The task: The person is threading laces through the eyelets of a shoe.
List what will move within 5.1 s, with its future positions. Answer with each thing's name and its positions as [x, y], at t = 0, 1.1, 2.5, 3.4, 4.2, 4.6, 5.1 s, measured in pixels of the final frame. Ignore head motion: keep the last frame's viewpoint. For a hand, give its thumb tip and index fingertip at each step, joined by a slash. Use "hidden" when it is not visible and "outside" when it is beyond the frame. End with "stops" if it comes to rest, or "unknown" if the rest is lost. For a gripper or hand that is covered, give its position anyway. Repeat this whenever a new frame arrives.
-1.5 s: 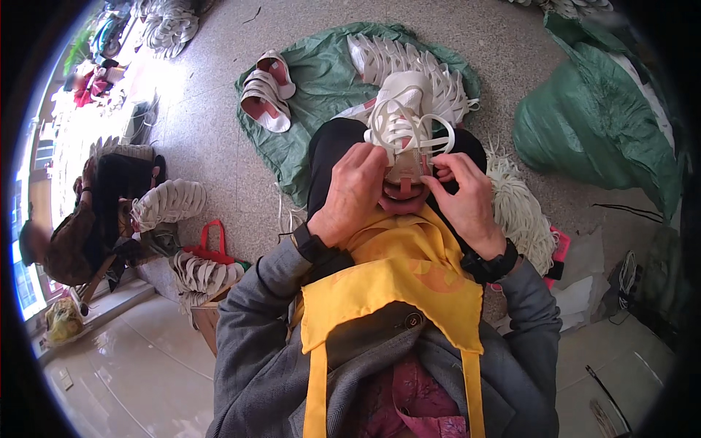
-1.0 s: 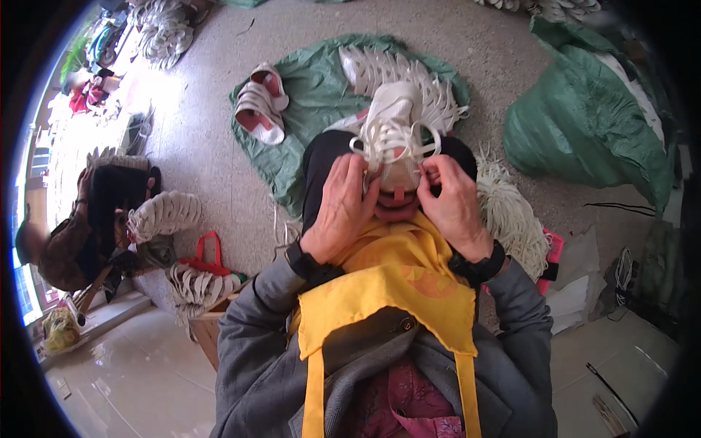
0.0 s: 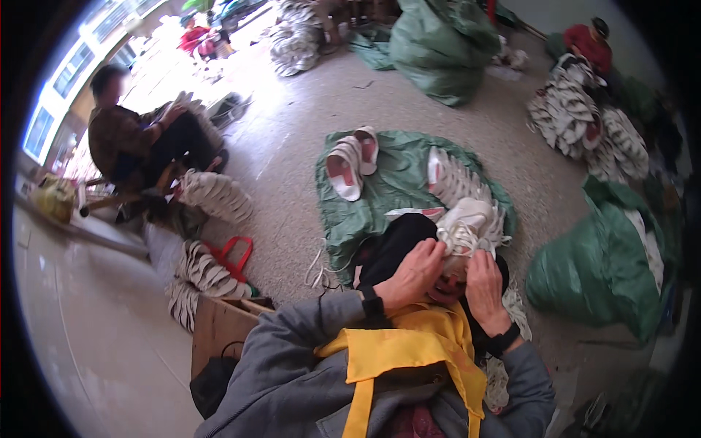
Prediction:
white shoelace: [464, 239] [464, 235] [460, 247] [458, 248] stops
left hand: [441, 264]/[443, 255] [444, 265]/[446, 254] [437, 263]/[437, 253] [436, 244]/[431, 242] [427, 246]/[425, 244] stops
right hand: [470, 271]/[470, 266] [452, 259]/[454, 259] [447, 300]/[451, 301] [481, 262]/[488, 257] [448, 290]/[455, 289] [451, 290]/[457, 290] [465, 298]/[471, 300]

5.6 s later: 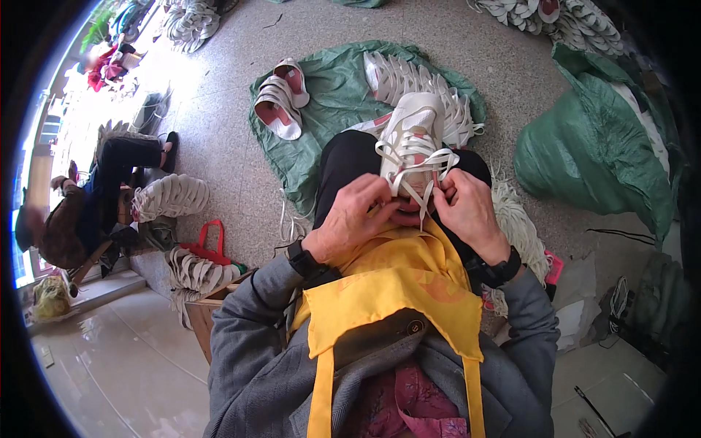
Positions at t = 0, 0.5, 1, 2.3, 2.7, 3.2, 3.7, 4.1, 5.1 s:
white and pink shoe upper: [413, 155] [409, 155] [354, 126] [380, 90] [406, 157] [390, 177] hidden hidden hidden
white and pink shoe upper: hidden hidden [411, 153] [573, 150] [522, 142] [428, 153] [412, 154] [413, 152] [412, 158]
white shoelace: [415, 162] [406, 151] [326, 102] [358, 49] [402, 142] hidden hidden hidden hidden
left hand: [394, 205]/[386, 198] [399, 223]/[403, 204] [350, 177]/[330, 138] [368, 126]/[354, 96] [402, 214]/[413, 196] [400, 200]/[407, 184] [392, 180]/[385, 161] [392, 189]/[391, 169] [382, 187]/[381, 175]
right hand: [436, 188]/[449, 188] [434, 164]/[446, 170] [416, 218]/[412, 198] [601, 216]/[592, 197] [546, 204]/[543, 187] [445, 216]/[456, 200] [414, 220]/[422, 199] [410, 226]/[416, 204] [508, 226]/[512, 224]

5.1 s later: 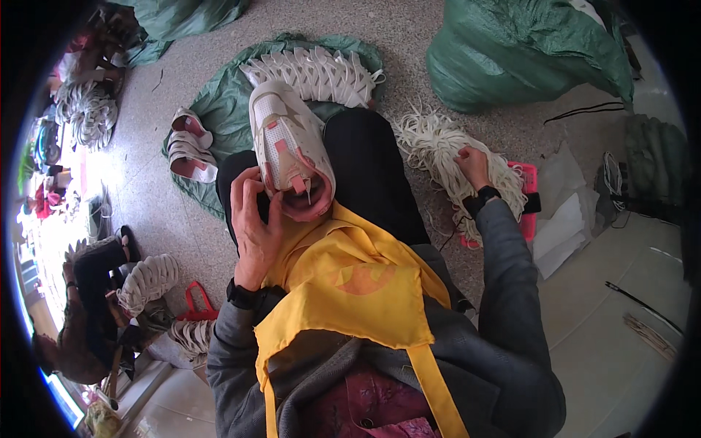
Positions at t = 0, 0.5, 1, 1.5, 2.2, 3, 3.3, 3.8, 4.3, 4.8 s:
white shoelace: hidden [464, 160] [472, 80] [296, 190] [344, 134] [388, 141] [325, 190] [321, 188] [307, 181] [304, 164]
left hand: [275, 195]/[265, 186] [276, 195]/[266, 189] [282, 193]/[268, 176] [296, 195]/[296, 183] [230, 217]/[256, 223] [290, 191]/[290, 197] [327, 202]/[317, 196] [315, 197]/[309, 186] [282, 182]/[270, 170] [280, 182]/[273, 173]
right hand: [457, 157]/[460, 152] [460, 133]/[460, 138] [484, 66]/[480, 59] [308, 202]/[319, 201] [454, 79]/[458, 86] [468, 100]/[469, 95] [341, 191]/[325, 175] [325, 192]/[322, 188] [319, 180]/[322, 174] [320, 161]/[316, 156]

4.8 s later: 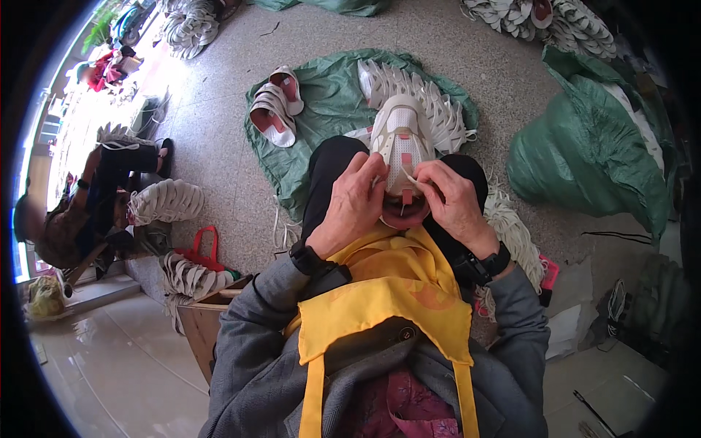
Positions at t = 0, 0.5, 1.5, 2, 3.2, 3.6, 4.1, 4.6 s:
white shoelace: [411, 178] [412, 182] [422, 148] [425, 151] [424, 149] stops
left hand: [380, 182]/[381, 172] [379, 188]/[382, 177] [402, 146]/[386, 139] stops
right hand: [423, 183]/[425, 177] [426, 189]/[426, 185] [428, 150]/[431, 154] [423, 149]/[426, 148] [421, 146]/[424, 143] stops

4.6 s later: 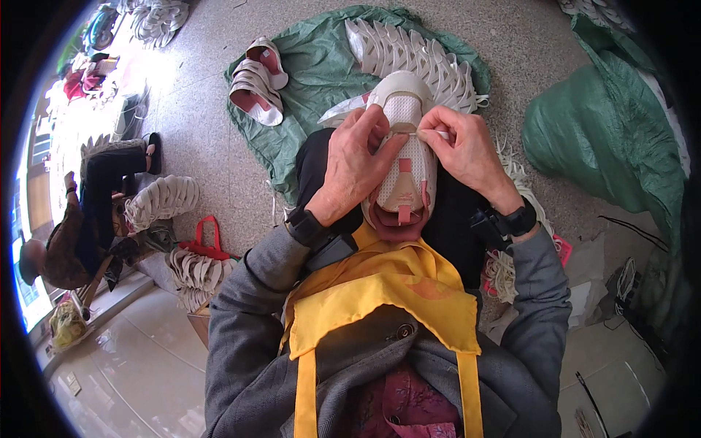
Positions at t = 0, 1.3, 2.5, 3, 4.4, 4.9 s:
white shoelace: [429, 134] [433, 133] [425, 132] [410, 132] [418, 122] [421, 124]
left hand: [403, 141]/[384, 130] [403, 136]/[383, 130] [399, 137]/[383, 131] [387, 134]/[381, 131] [407, 123]/[403, 118] [409, 123]/[401, 118]

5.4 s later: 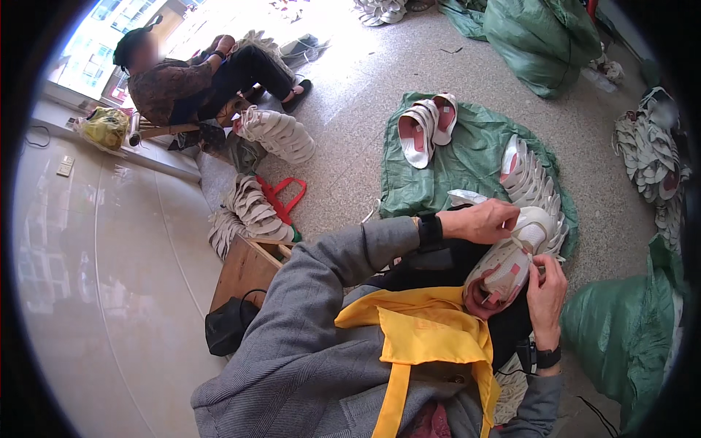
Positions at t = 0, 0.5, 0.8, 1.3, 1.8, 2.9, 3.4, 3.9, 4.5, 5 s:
white shoelace: [522, 246] [528, 253] [530, 253] [531, 260] [518, 244] [507, 234] [510, 238] [522, 248] [517, 241] [516, 240]
left hand: [507, 232]/[506, 225] [510, 241]/[513, 236] [510, 240]/[516, 234] [507, 240]/[517, 234] [472, 208]/[473, 202] [365, 130]/[364, 126] [365, 135]/[366, 130] [362, 133]/[362, 129] [305, 101]/[309, 93] [306, 108]/[311, 96]
right hand: [536, 266]/[538, 261] [538, 270]/[539, 263] [539, 270]/[540, 265] [540, 276]/[541, 274] [548, 284]/[549, 283] [520, 295]/[525, 283] [543, 348]/[539, 348] [616, 372]/[622, 359] [596, 368]/[595, 363] [589, 405]/[591, 399]

